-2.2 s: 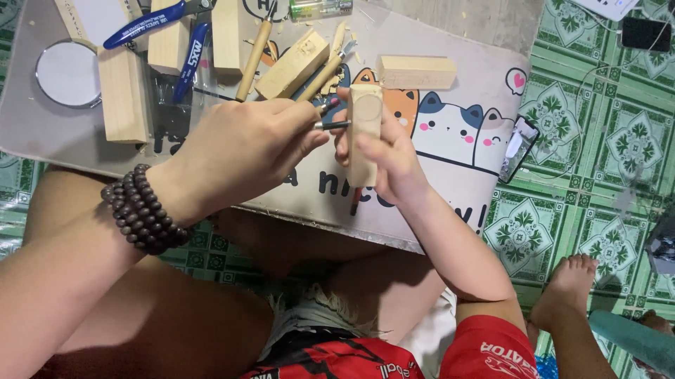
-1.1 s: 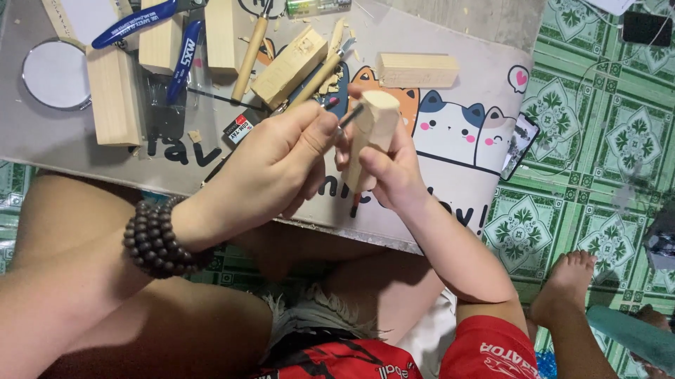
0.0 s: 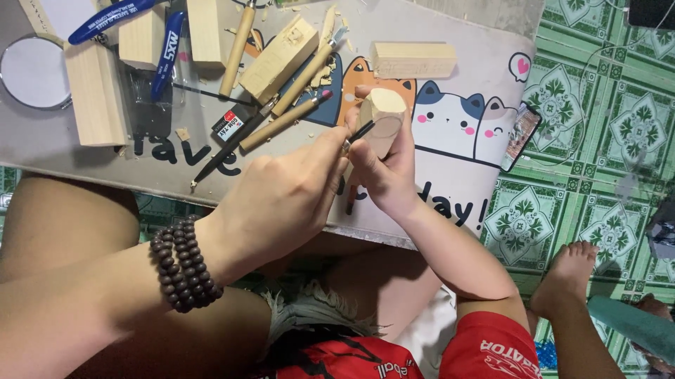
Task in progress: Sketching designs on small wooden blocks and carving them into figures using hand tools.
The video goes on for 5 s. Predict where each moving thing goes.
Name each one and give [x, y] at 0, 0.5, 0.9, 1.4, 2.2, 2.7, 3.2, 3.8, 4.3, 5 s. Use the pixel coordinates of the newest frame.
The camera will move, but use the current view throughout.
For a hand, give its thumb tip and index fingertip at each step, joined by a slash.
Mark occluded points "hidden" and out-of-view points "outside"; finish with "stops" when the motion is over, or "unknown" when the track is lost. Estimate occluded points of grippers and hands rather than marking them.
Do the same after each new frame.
wooden block with sketched ovals: [380, 128] [388, 124] [385, 126] [382, 133] [382, 134] [375, 148] [355, 169] [349, 164] [378, 122] [381, 126]
wooden-handled carving chisel: [343, 148] [346, 137] [350, 145] [355, 145] [347, 137] [347, 143] [325, 127] [300, 97] [358, 149] [360, 147]
left hand: [341, 164]/[348, 122] [332, 161]/[340, 123] [339, 169]/[353, 106] [348, 170]/[353, 115] [342, 148]/[373, 138] [343, 160]/[359, 166] [363, 158]/[349, 94] [325, 101]/[321, 113] [351, 171]/[355, 128] [350, 180]/[352, 107]
right hand: [353, 145]/[362, 91] [365, 136]/[373, 85] [361, 140]/[369, 90] [368, 135]/[366, 113] [376, 146]/[361, 118] [370, 168]/[349, 124] [374, 198]/[329, 153] [342, 160]/[329, 138] [366, 147]/[372, 85] [363, 154]/[393, 80]

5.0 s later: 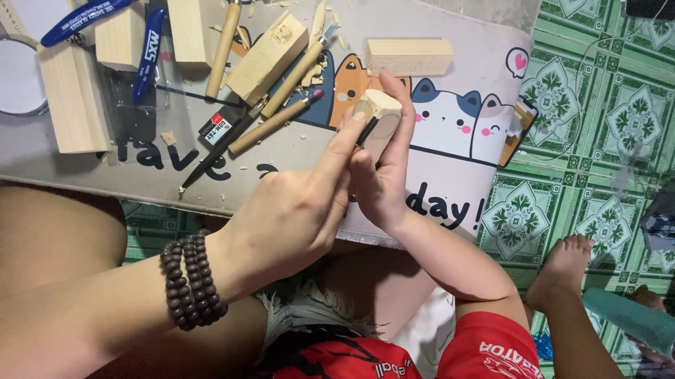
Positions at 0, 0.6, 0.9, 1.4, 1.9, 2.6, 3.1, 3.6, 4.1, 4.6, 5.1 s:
wooden block with sketched ovals: [378, 126] [377, 126] [373, 126] [377, 126] [376, 126] [376, 126] [377, 127] [372, 130] [368, 130] stops
wooden-handled carving chisel: [355, 148] [355, 147] [352, 143] [353, 149] [352, 149] [353, 145] [353, 145] [353, 145] [351, 141] [337, 141] [342, 156]
left hand: [346, 183]/[347, 107] [346, 182]/[352, 112] [347, 172]/[351, 105] [342, 173]/[356, 105] [343, 181]/[349, 107] [340, 178]/[352, 102] [342, 178]/[351, 105] [341, 178]/[352, 105] [337, 167]/[348, 97] [336, 159]/[347, 132] [336, 180]/[345, 171]
right hand: [359, 156]/[389, 77] [364, 149]/[377, 86] [363, 144]/[369, 88] [362, 151]/[372, 86] [359, 155]/[373, 86] [357, 153]/[373, 85] [359, 152]/[375, 86] [354, 149]/[367, 91] [354, 138]/[355, 96] [356, 137]/[351, 89] [361, 143]/[358, 90]

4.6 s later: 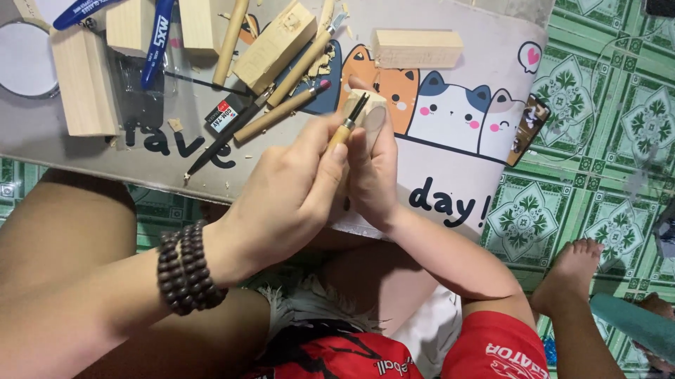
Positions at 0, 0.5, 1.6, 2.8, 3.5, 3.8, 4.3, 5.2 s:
wooden block with sketched ovals: [366, 124] [368, 124] [371, 126] [359, 146] [411, 107] [447, 93] [415, 96] [364, 118]
wooden-handled carving chisel: [340, 137] [344, 152] [348, 138] [304, 94] [307, 110] [291, 138] [285, 124] hidden
black craft knife: [226, 135] [226, 135] [226, 135] [226, 135] [226, 135] [226, 135] [242, 111] [314, 106]
red and black pencil: hidden hidden hidden hidden [365, 152] [368, 145] [332, 179] [332, 179]
left hand: [338, 154]/[349, 127] [338, 175]/[348, 167] [345, 159]/[350, 111] [296, 106]/[326, 44] [299, 110]/[297, 109] [354, 162]/[375, 134] [216, 100]/[209, 91] [316, 114]/[313, 94]
right hand: [359, 133]/[355, 85] [364, 139]/[362, 86] [367, 128]/[353, 103] [389, 114]/[338, 87] [406, 88]/[414, 57] [475, 72]/[464, 48] [424, 71]/[427, 43] [345, 122]/[362, 58]

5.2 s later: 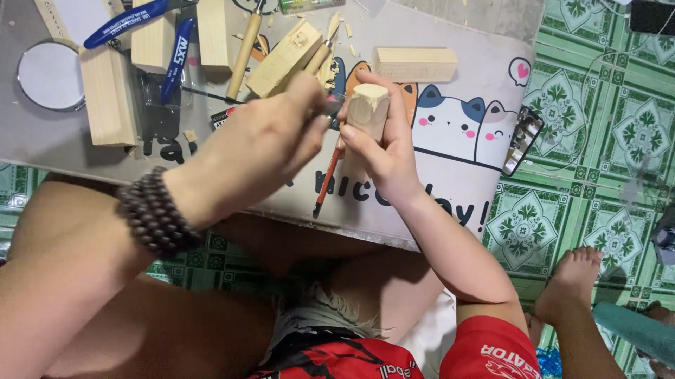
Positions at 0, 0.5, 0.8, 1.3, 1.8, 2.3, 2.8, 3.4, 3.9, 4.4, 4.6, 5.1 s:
wooden block with sketched ovals: [365, 128] [365, 137] [366, 139] [363, 143] [363, 147] [362, 150] [363, 150] [361, 149] [361, 146] [357, 145] [377, 133] [369, 145]
black craft knife: [316, 111] [336, 126] [339, 128] [337, 135] [343, 133] [344, 135] [343, 138] [347, 133] [345, 132] [327, 123] [316, 83] [353, 84]
left hand: [319, 123]/[316, 104] [328, 126]/[354, 87] [327, 132]/[359, 93] [321, 144]/[361, 100] [338, 131]/[363, 96] [327, 141]/[362, 101] [331, 136]/[362, 100] [335, 134]/[361, 94] [338, 124]/[355, 94] [336, 124]/[358, 83] [328, 86]/[327, 100] [199, 125]/[200, 98]
right hand: [347, 132]/[362, 73] [350, 133]/[359, 78] [350, 134]/[352, 87] [330, 158]/[352, 98] [348, 134]/[352, 107] [343, 141]/[347, 109] [345, 142]/[351, 107] [349, 132]/[350, 109] [352, 126]/[349, 104] [352, 129]/[339, 113] [363, 120]/[356, 95] [351, 142]/[342, 122]

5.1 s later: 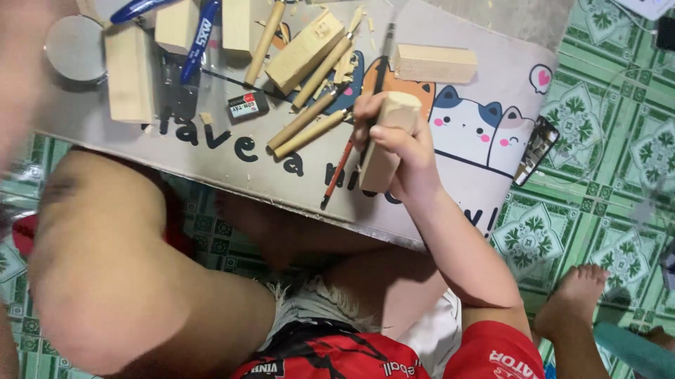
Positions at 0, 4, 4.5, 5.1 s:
wooden block with sketched ovals: [388, 141] [391, 105] [381, 104] [379, 108]
black craft knife: [381, 79] [390, 43] [398, 37] [397, 43]
red cloth with white lettering: [177, 238] hidden hidden outside
right hand: [371, 137]/[363, 118] [380, 90]/[380, 70] [362, 92]/[368, 70] [361, 97]/[369, 74]

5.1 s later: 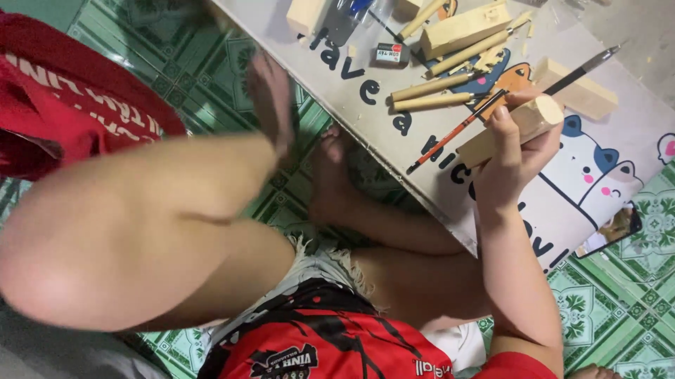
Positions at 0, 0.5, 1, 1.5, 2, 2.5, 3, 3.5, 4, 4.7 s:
wooden block with sketched ovals: [510, 133] [517, 145] [525, 147] [513, 157] [546, 145] [545, 154] [536, 162] [518, 162] [543, 136] [537, 123]
black craft knife: [564, 82] [574, 96] [587, 97] [562, 102] hidden hidden hidden [540, 113] [546, 90] [525, 105]
red cloth with white lettering: [74, 100] [71, 198] [171, 182] [242, 159] [242, 159] [242, 159] [242, 159] hidden hidden hidden
left hand: [129, 260]/[150, 199] [283, 270]/[277, 212] [167, 160]/[167, 181] [259, 142]/[260, 114] [290, 254]/[291, 245] [291, 270]/[291, 248] [404, 236]/[423, 205] [542, 107]/[521, 130] [533, 97]/[574, 86] [522, 108]/[546, 101]
right hand: [499, 116]/[518, 99] [502, 129]/[522, 113] [515, 132]/[534, 112] [500, 142]/[514, 120] [530, 126]/[573, 117] [547, 130]/[563, 140] [504, 150]/[528, 136] [493, 160]/[516, 130] [537, 118]/[566, 97] [530, 107]/[554, 90]

